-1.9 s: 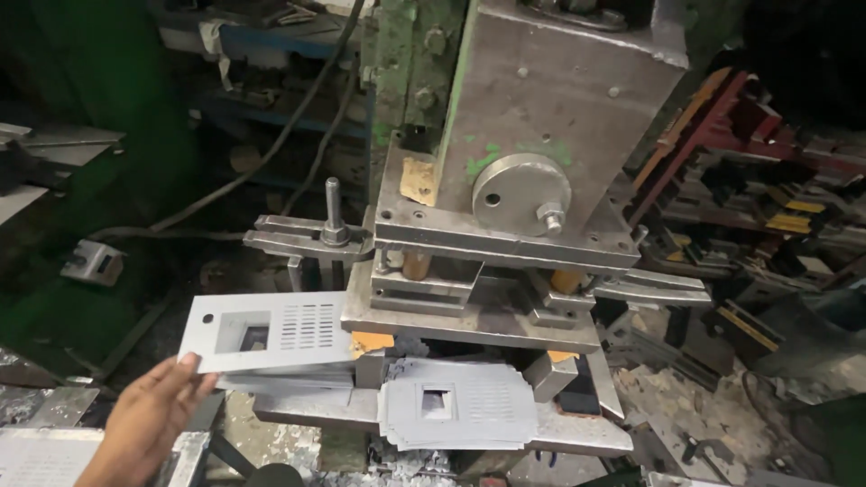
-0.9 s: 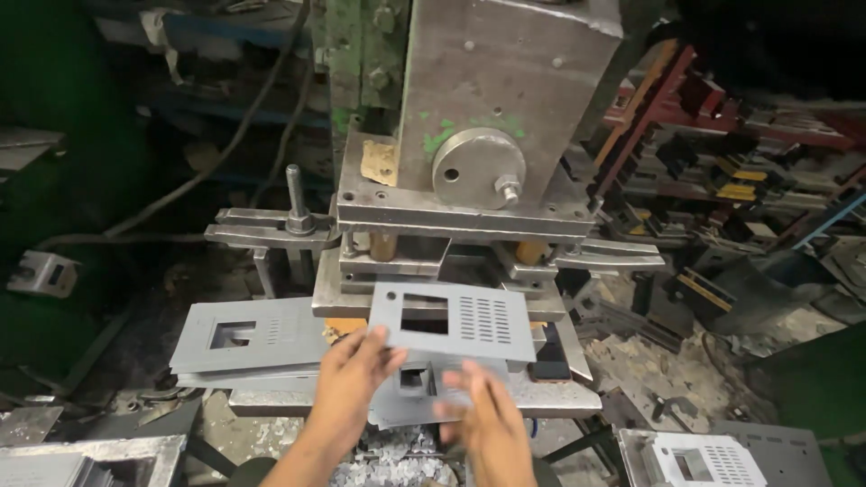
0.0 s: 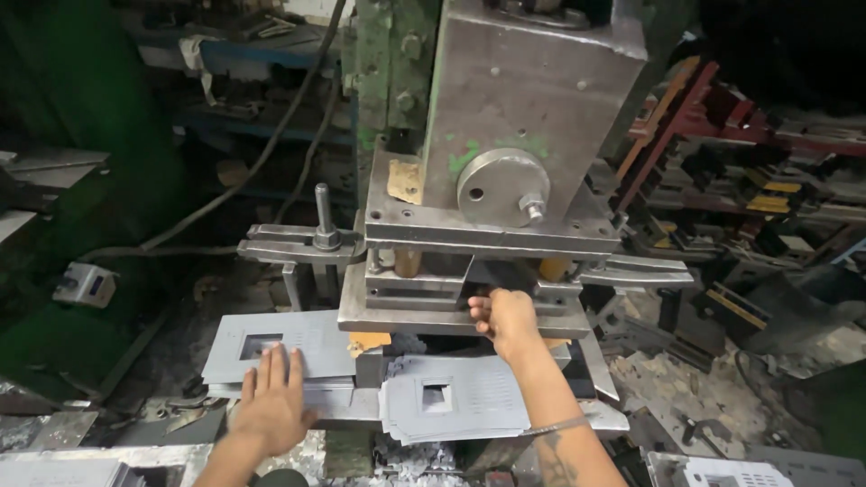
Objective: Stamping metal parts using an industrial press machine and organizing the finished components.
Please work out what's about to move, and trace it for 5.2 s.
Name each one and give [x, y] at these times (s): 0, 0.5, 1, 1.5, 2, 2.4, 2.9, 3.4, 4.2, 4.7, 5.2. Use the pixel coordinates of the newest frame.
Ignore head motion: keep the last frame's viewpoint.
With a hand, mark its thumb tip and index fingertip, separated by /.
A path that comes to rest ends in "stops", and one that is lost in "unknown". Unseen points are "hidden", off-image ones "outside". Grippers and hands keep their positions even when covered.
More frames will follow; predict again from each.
gray slotted metal plate: [498, 281] [501, 279] [495, 278] [494, 284] [477, 351] [463, 397] stops
gray slotted metal plate: [280, 346] [280, 346] [280, 346] [280, 346] [280, 346] [286, 341] [325, 462] [477, 315] [505, 281] [502, 281] [498, 287]
left hand: [320, 406]/[293, 350] [316, 414]/[291, 350] [313, 413]/[291, 349] [309, 407]/[293, 346] [280, 402]/[296, 345] [263, 365]/[277, 345] outside/[324, 480] [312, 397]/[288, 339] [292, 418]/[280, 352] [294, 419]/[280, 351] [285, 410]/[280, 350]
right hand: [494, 295]/[484, 296] [495, 292]/[488, 283] [482, 285]/[480, 289] [490, 296]/[479, 289] [510, 378]/[498, 388] [480, 441]/[475, 460] [396, 459]/[394, 453] [535, 321]/[529, 322] [496, 288]/[483, 289] [481, 287]/[478, 292] [485, 293]/[478, 293]

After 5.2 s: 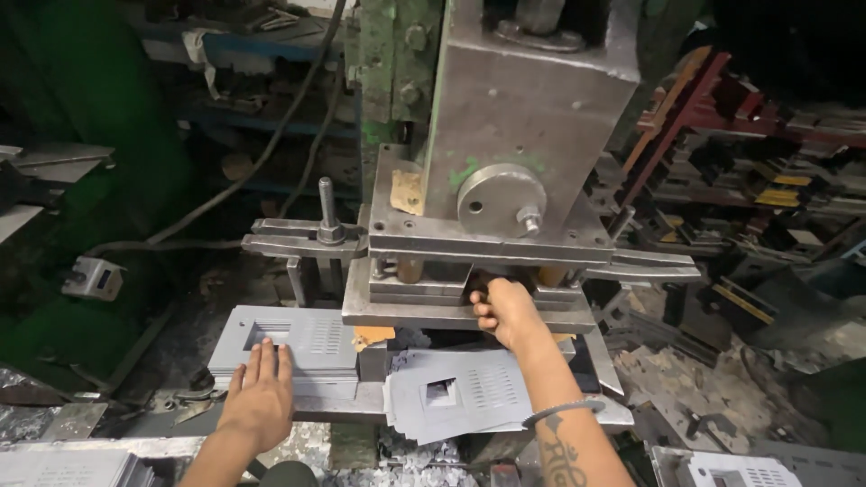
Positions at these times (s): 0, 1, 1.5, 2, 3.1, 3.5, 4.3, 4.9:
gray slotted metal plate: [498, 280] [466, 395] [466, 395] [466, 395] [466, 395] [466, 395] [466, 395] hidden
gray slotted metal plate: [287, 337] [292, 341] [354, 439] [493, 323] [505, 275] [507, 276] [477, 303] [468, 403]
gray slotted metal plate: hidden hidden [290, 345] [290, 345] [290, 345] [290, 345] [290, 345] [289, 364]
left hand: [285, 406]/[279, 346] [264, 358]/[273, 357] outside/[326, 466] [311, 382]/[289, 330] [283, 410]/[267, 350] [283, 402]/[269, 350] [255, 399]/[264, 349] [242, 399]/[246, 375]
right hand: [485, 287]/[478, 286] [488, 443]/[480, 462] [410, 474]/[412, 458] [531, 336]/[523, 331] [488, 288]/[481, 284] [485, 283]/[481, 286] [504, 314]/[499, 322] [488, 441]/[480, 456]

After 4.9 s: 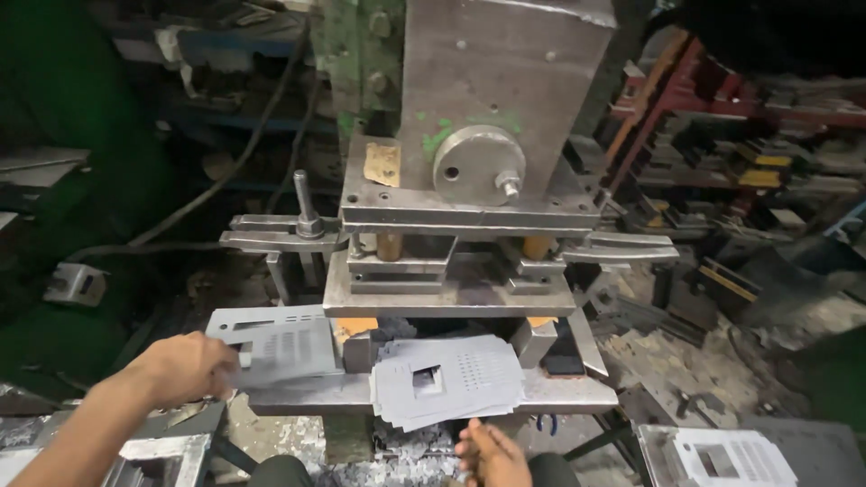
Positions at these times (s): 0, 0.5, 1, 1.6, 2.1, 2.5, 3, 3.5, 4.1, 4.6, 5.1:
gray slotted metal plate: [273, 350] [264, 339] [261, 345] [359, 336] [472, 290] [452, 304] [493, 259] [491, 259] [489, 261] [488, 263] [460, 293]
left hand: [228, 387]/[232, 364] [244, 369]/[238, 356] [191, 387]/[200, 401] [250, 357]/[271, 352] [371, 306]/[394, 306] [283, 440]/[301, 433] [225, 436]/[246, 440] [218, 379]/[224, 386] [230, 383]/[228, 390] [229, 380]/[232, 395] [193, 413]/[204, 416]
right hand: [476, 419]/[469, 435] [434, 447]/[427, 460] [450, 448]/[440, 461] [433, 404]/[421, 408] [475, 298]/[461, 300] [477, 316]/[473, 324] [481, 272]/[473, 266] [475, 266]/[471, 266] [471, 268]/[469, 271] [479, 275]/[472, 266] [489, 307]/[483, 317]

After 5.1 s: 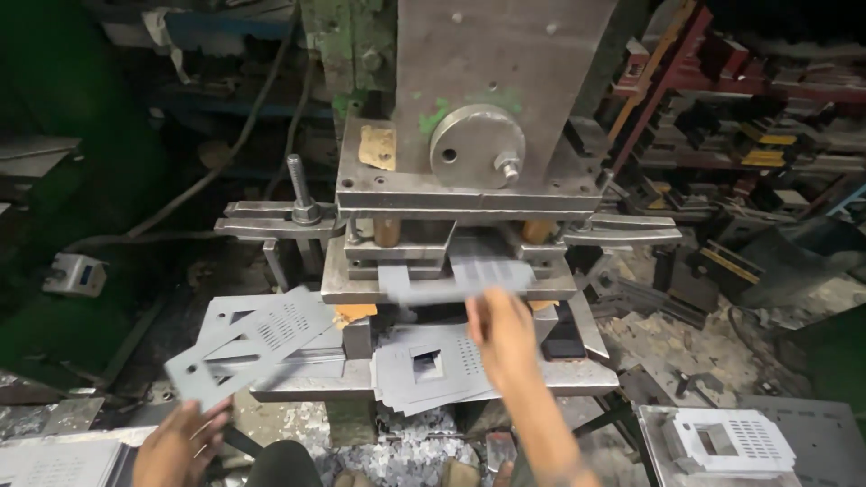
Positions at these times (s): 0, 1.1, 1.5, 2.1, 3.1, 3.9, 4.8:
gray slotted metal plate: [456, 280] [452, 363] [452, 363] [452, 363] [452, 363] hidden hidden
gray slotted metal plate: [252, 348] [484, 237] [488, 242] [486, 242] [487, 255] [442, 364] [442, 364]
gray slotted metal plate: hidden [276, 323] [276, 323] [278, 323] [277, 328] [365, 371] [483, 248]
left hand: [191, 404]/[203, 406] [331, 313]/[351, 316] [253, 371]/[259, 326] [252, 348]/[249, 347] [258, 357]/[252, 342] [337, 442]/[345, 404] [267, 370]/[265, 326]
right hand: [485, 294]/[480, 304] [467, 244]/[461, 258] [476, 255]/[469, 245] [475, 259]/[470, 254] [480, 266]/[470, 258] [394, 426]/[388, 402] [468, 250]/[455, 256]

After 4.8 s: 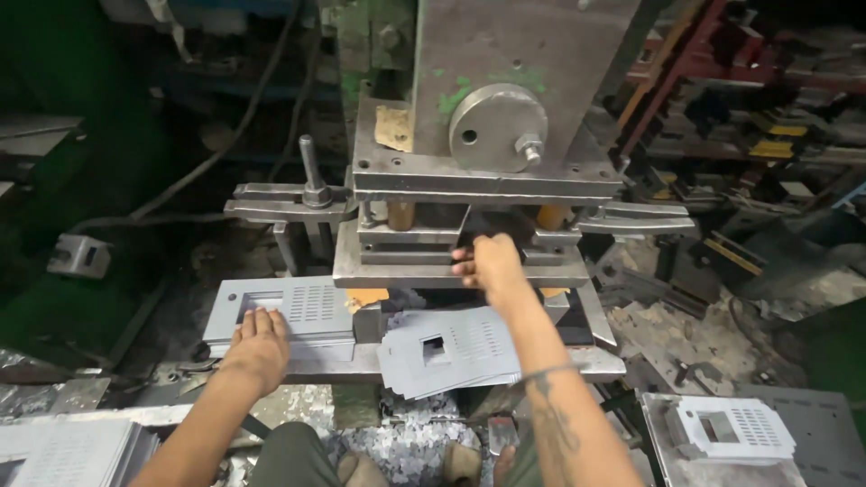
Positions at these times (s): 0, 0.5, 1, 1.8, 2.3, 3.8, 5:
gray slotted metal plate: [492, 235] [493, 232] [493, 234] [459, 267] [451, 343] stops
gray slotted metal plate: [280, 308] [280, 308] [278, 311] [274, 311] [290, 320] [494, 231] [499, 231]
left hand: [271, 354]/[268, 311] [289, 375]/[270, 310] [262, 331]/[262, 327] [259, 340]/[259, 328] [250, 363]/[253, 333] [283, 362]/[274, 317] [258, 347]/[278, 312]
right hand: [477, 237]/[463, 242] [479, 248]/[473, 240] [475, 243]/[467, 243] [481, 283]/[475, 292] [476, 391]/[463, 409] [477, 240]/[466, 242] [474, 240]/[468, 238]

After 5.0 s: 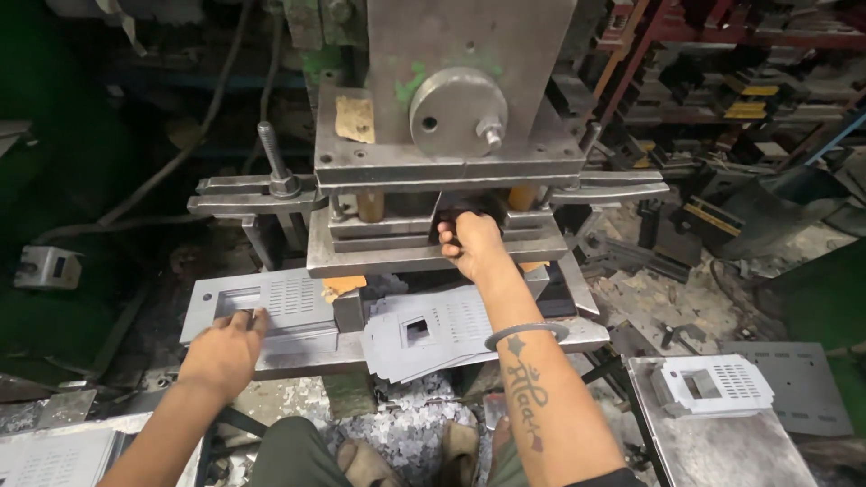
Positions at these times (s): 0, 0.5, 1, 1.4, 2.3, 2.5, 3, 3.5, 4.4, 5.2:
gray slotted metal plate: [470, 210] [469, 213] [459, 335] [459, 335] [459, 335] [459, 335] [459, 335] [459, 335] hidden hidden
gray slotted metal plate: [257, 303] [262, 298] [226, 312] [378, 335] [471, 217] [468, 207] [472, 207] [471, 215] [434, 333] [434, 333]
gray slotted metal plate: hidden hidden hidden [256, 303] [256, 303] [256, 303] [256, 303] [256, 303] [275, 353] [444, 280]
left hand: [240, 348]/[258, 310] [236, 325]/[253, 304] [205, 357]/[225, 304] [346, 391]/[371, 335] [245, 336]/[247, 317] [235, 328]/[240, 328] [231, 332]/[243, 324] [231, 331]/[240, 324] [226, 428]/[238, 391] [384, 353]/[393, 314]
right hand: [454, 221]/[447, 219] [465, 226]/[461, 223] [481, 357]/[468, 371] [400, 376]/[387, 362] [464, 217]/[454, 224] [465, 221]/[455, 227] [456, 225]/[454, 224] [457, 227]/[453, 225] [439, 391]/[434, 402] [462, 309]/[455, 303]

